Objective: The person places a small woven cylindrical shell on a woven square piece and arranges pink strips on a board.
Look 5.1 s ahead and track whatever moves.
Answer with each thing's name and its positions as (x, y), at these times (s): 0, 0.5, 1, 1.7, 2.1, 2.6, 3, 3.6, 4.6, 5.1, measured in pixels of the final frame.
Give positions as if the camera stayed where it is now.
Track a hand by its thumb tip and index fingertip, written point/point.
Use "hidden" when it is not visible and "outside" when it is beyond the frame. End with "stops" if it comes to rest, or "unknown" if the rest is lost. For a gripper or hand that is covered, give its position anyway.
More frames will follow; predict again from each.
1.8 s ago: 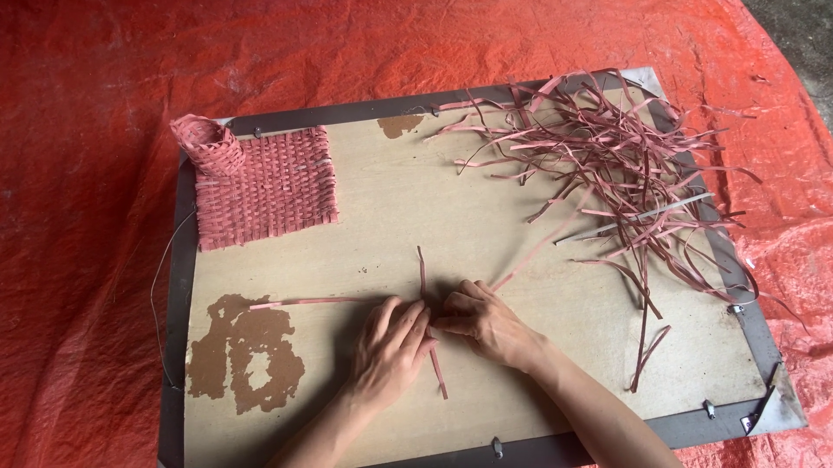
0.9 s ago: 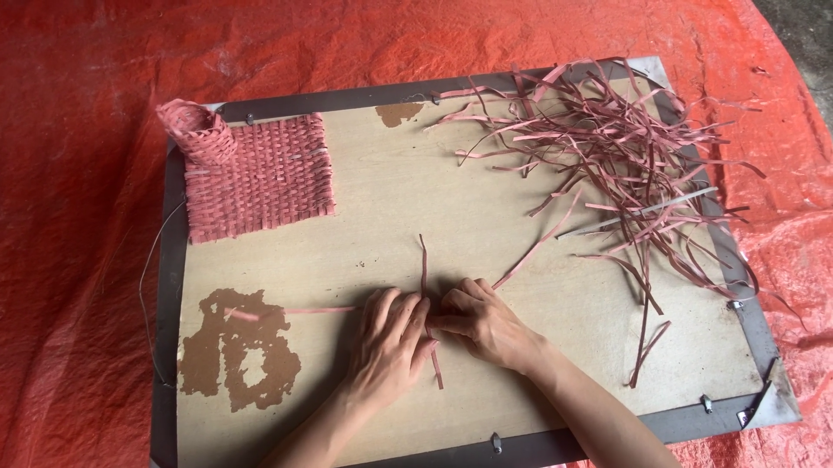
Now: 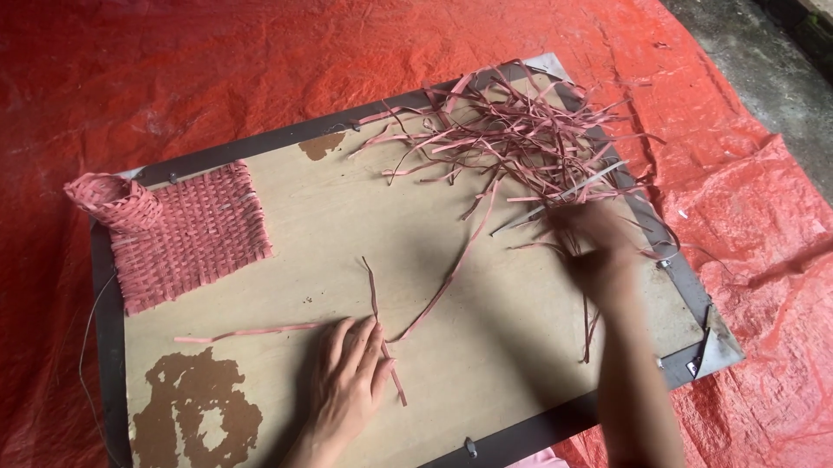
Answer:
curved pink strip: hidden (629, 189) (628, 183) (586, 156) (559, 151) (577, 136) (577, 139) (572, 157) hidden hidden
right hand: (559, 227)/(550, 220) (669, 220)/(668, 219) (707, 208)/(703, 204) (705, 192)/(698, 190) (621, 191)/(622, 183) (609, 202)/(618, 187) (600, 207)/(611, 192) (590, 213)/(596, 195) (402, 342)/(391, 334) (393, 351)/(381, 346)

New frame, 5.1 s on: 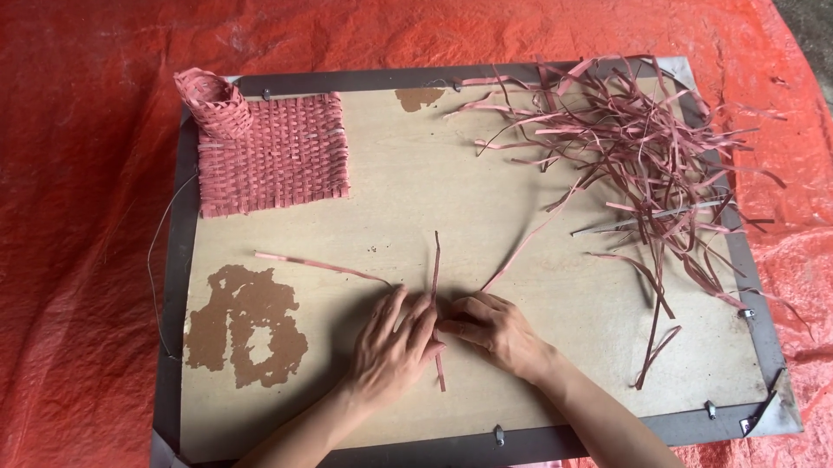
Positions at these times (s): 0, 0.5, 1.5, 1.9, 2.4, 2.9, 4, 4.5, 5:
long pink strip: (442, 321) (436, 328) (436, 331) (436, 330) (438, 331) (437, 332) (431, 334) stops
left hand: (447, 343)/(434, 308) (446, 343)/(430, 316) (450, 345)/(424, 340) (447, 351)/(432, 324) (446, 351)/(435, 316) (444, 354)/(430, 325) (393, 338)/(412, 327) (412, 332)/(418, 331) (421, 331)/(420, 328)
right hand: (452, 331)/(441, 322) (451, 333)/(439, 323) (442, 340)/(436, 333) (459, 354)/(436, 337) (446, 371)/(442, 336) (439, 386)/(440, 338) (444, 383)/(436, 335) (442, 385)/(433, 336) (442, 399)/(430, 338)

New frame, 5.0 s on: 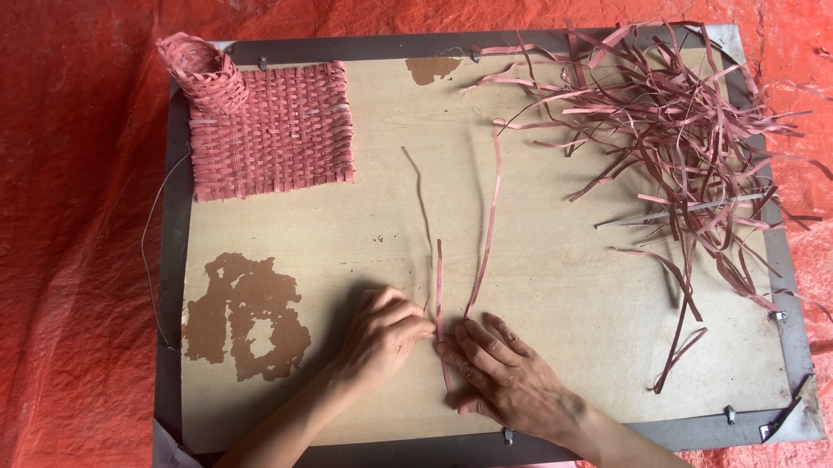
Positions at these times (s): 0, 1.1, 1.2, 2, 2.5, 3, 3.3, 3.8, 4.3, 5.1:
long pink strip: (441, 338) (447, 340) (447, 341) (448, 337) (450, 333) (452, 331) (454, 332) stops
short pink strip: (440, 322) (444, 329) (443, 329) (446, 332) (451, 336) (454, 337) (455, 337) (457, 337) stops
left hand: (431, 331)/(430, 329) (427, 274)/(468, 255) (440, 253)/(471, 229) (468, 225)/(468, 183) (472, 236)/(458, 182) (470, 236)/(457, 182) (471, 237)/(456, 174) (469, 236)/(455, 171) (470, 234)/(456, 171) (437, 368)/(447, 357)
right hand: (454, 410)/(442, 345) (463, 414)/(442, 350) (463, 415)/(441, 350) (463, 414)/(444, 349) (455, 408)/(444, 353) (463, 402)/(444, 365) (468, 392)/(449, 362) (473, 388)/(450, 363) (471, 358)/(465, 340) (459, 350)/(464, 337)

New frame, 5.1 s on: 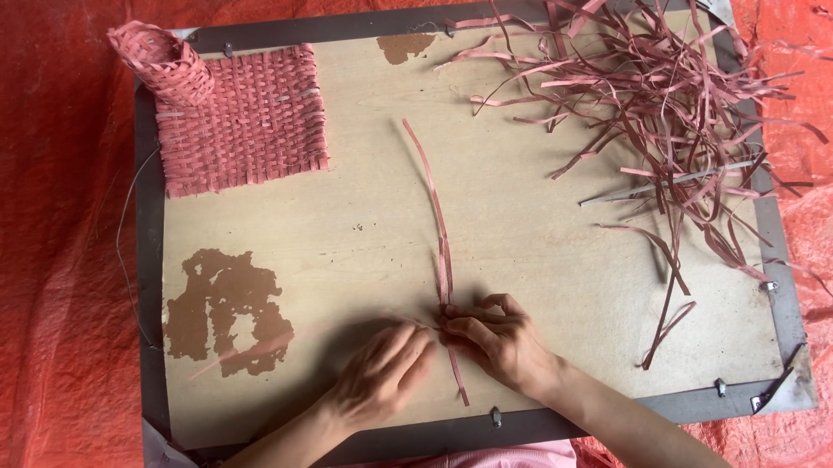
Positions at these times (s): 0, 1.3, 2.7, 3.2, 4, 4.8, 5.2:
long pink strip: (444, 319) (448, 315) (446, 310) (446, 309) (437, 301) stops
left hand: (422, 359)/(431, 348) (428, 357)/(446, 320) (453, 363)/(441, 326) (453, 360)/(440, 325) (450, 361)/(438, 322) (451, 362)/(442, 327) (463, 376)/(443, 323)
right hand: (445, 339)/(449, 326) (459, 359)/(445, 342) (451, 331)/(449, 313) (448, 318)/(451, 309) (444, 327)/(440, 308) (441, 331)/(441, 298) (440, 340)/(440, 300)

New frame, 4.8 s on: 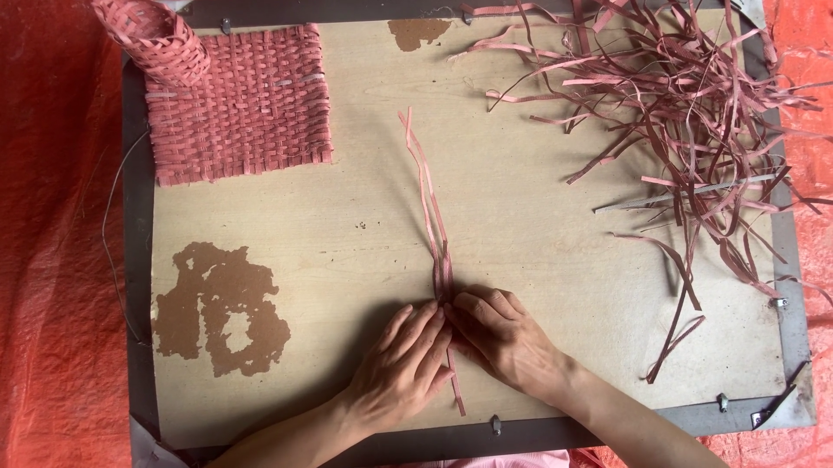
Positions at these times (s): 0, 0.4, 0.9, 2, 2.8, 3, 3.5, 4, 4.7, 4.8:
left hand: (458, 368)/(450, 331) (470, 383)/(452, 328) (468, 382)/(452, 327) (469, 382)/(456, 325) (467, 384)/(454, 323) (469, 384)/(454, 324) stops
right hand: (450, 337)/(451, 303) (448, 346)/(449, 305) (453, 341)/(443, 301) (456, 343)/(444, 299) (448, 358)/(444, 295) (442, 358)/(446, 293) (444, 354)/(446, 291) (467, 313)/(451, 295) (455, 318)/(442, 296) (458, 317)/(443, 296)

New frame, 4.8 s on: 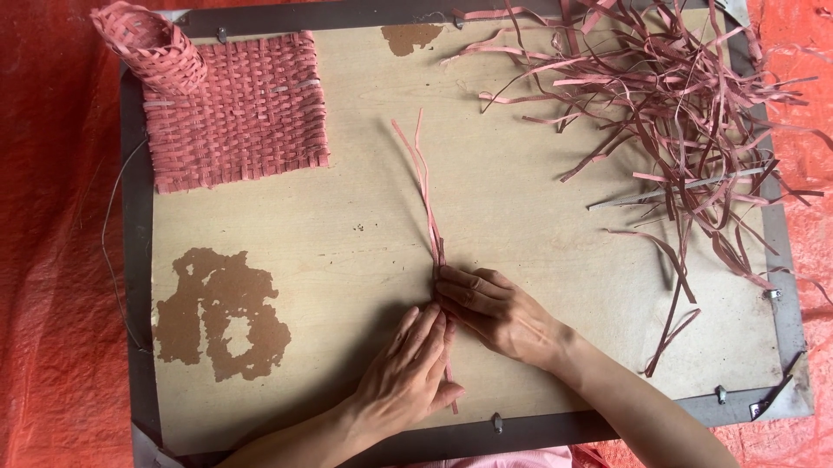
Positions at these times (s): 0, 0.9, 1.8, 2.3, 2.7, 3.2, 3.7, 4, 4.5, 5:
wavy pink strip: hidden hidden hidden hidden hidden hidden (698, 141) (758, 93) (608, 166) (565, 225)
right hand: (452, 318)/(437, 297) (452, 312)/(438, 298) (456, 307)/(444, 297) (455, 306)/(439, 286) (458, 308)/(440, 288) (629, 197)/(624, 187) (707, 129)/(710, 137) (752, 102)/(755, 106) (586, 185)/(587, 170) (571, 235)/(559, 228)

